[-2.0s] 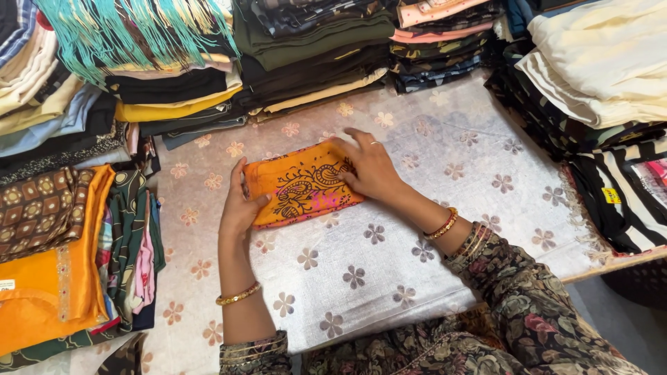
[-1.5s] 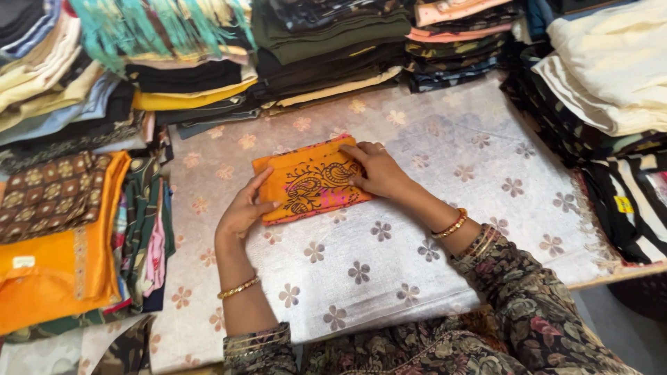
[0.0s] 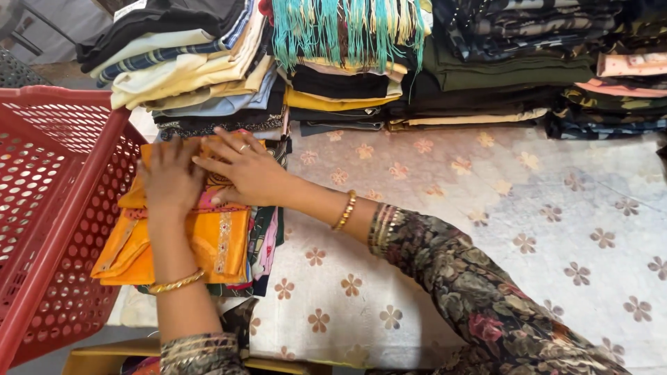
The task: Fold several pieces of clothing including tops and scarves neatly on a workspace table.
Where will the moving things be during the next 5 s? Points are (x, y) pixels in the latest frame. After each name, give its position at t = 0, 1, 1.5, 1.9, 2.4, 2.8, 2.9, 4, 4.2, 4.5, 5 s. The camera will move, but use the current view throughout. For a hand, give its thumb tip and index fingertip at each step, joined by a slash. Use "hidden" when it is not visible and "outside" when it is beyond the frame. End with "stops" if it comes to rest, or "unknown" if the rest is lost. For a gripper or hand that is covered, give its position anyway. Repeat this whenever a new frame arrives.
orange cloth with black paisley print: (203, 179) (226, 164) stops
red-orange cloth with gold floral print: hidden hidden hidden hidden (316, 195) (446, 187) (446, 188) (488, 185) (427, 172) (420, 134) (444, 159)
right hand: (221, 202)/(200, 154) (463, 198)/(463, 160) (495, 196)/(493, 170) (494, 199)/(492, 172) (496, 198)/(494, 171) (545, 174)/(552, 142) (537, 174)/(550, 144) (515, 205)/(500, 169) (522, 209)/(504, 184) (644, 118)/(646, 99) outside

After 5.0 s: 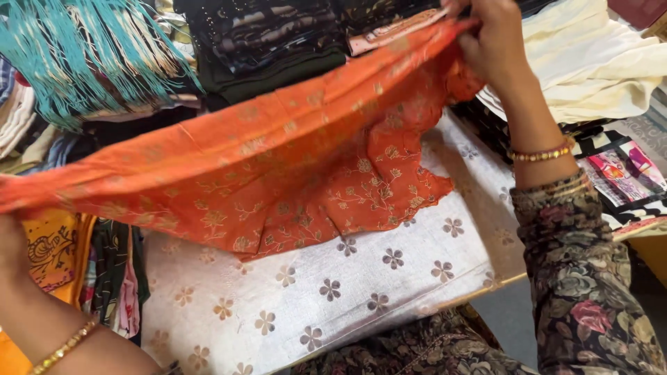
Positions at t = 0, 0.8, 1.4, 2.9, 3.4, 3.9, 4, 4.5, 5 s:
red-orange cloth with gold floral print: (276, 167) (312, 201) (310, 197) (310, 162) (287, 146) (274, 123) (287, 154) (323, 232) (330, 253)
left hand: (2, 213)/(17, 208) (230, 231)/(232, 217) (324, 236)/(327, 232) (93, 208)/(90, 208) (14, 177)/(36, 148) (8, 257)/(30, 235) (43, 283)/(60, 261) outside/(151, 366) (160, 320)/(166, 312)
right hand: (466, 29)/(456, 18) (415, 178)/(408, 168) (426, 145)/(425, 141) (463, 62)/(458, 41) unknown

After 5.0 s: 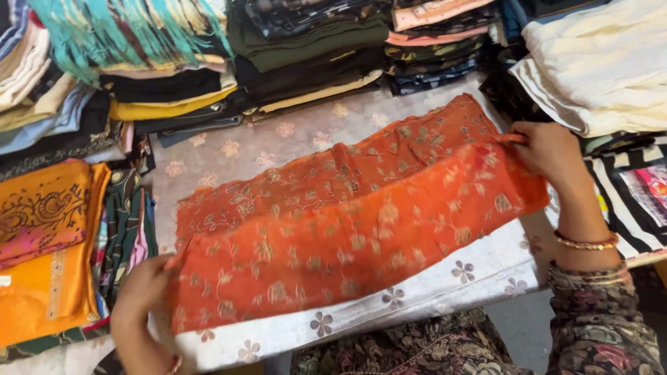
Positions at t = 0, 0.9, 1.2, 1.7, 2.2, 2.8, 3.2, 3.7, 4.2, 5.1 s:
red-orange cloth with gold floral print: (344, 224) (336, 199) (346, 197) (346, 194) (319, 99) (327, 162) (330, 160) (337, 167) stops
left hand: (171, 269)/(177, 262) (179, 211)/(167, 212) (213, 204)/(200, 183) (205, 207)/(195, 202) (101, 162)/(100, 150) (184, 235)/(191, 230) (216, 236)/(216, 222) (219, 218)/(221, 207) (231, 196)/(212, 176) (285, 159)/(267, 139)
right hand: (510, 149)/(510, 141) (494, 106)/(495, 106) (457, 120)/(458, 95) (478, 117)/(485, 109) (537, 29)/(545, 6) (492, 153)/(488, 142) (483, 165)/(478, 154) (471, 163)/(460, 147) (441, 138)/(449, 109) (398, 141)/(402, 109)

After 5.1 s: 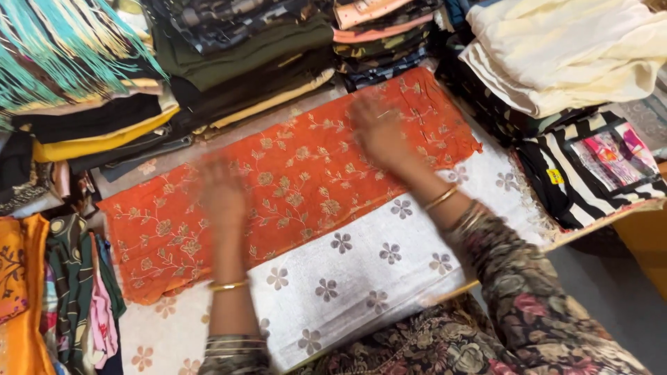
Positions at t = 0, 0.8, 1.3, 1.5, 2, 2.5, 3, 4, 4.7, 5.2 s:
red-orange cloth with gold floral print: (292, 182) (292, 182) (292, 182) (292, 182) (292, 182) (292, 182) (294, 197) (293, 192) stops
left hand: (241, 177)/(217, 158) (299, 202)/(289, 175) (232, 202)/(216, 186) (279, 163)/(264, 141) (154, 208)/(130, 194) (174, 293)/(184, 263) (160, 306)/(164, 292) (162, 241)/(151, 227) (194, 236)/(170, 215) (189, 245)/(167, 224)
right hand: (355, 142)/(353, 109) (323, 206)/(312, 176) (354, 160)/(346, 128) (304, 167)/(299, 136) (414, 101)/(420, 73) (450, 170)/(439, 154) (465, 161)/(465, 151) (431, 134)/(430, 115) (413, 125)/(413, 102) (415, 127)/(420, 103)

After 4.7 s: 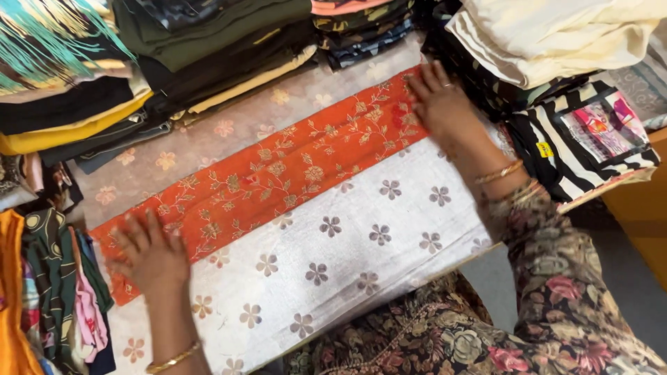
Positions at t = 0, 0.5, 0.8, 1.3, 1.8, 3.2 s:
red-orange cloth with gold floral print: (273, 177) (273, 177) (273, 177) (273, 177) (273, 177) (245, 208)
left hand: (183, 226)/(156, 206) (178, 236)/(154, 215) (173, 232)/(150, 211) (178, 223)/(160, 207) (219, 213)/(200, 192) (299, 177)/(261, 147)
right hand: (403, 105)/(403, 81) (405, 107)/(410, 82) (410, 109)/(406, 82) (410, 107)/(412, 82) (423, 112)/(432, 84) (308, 183)/(295, 150)

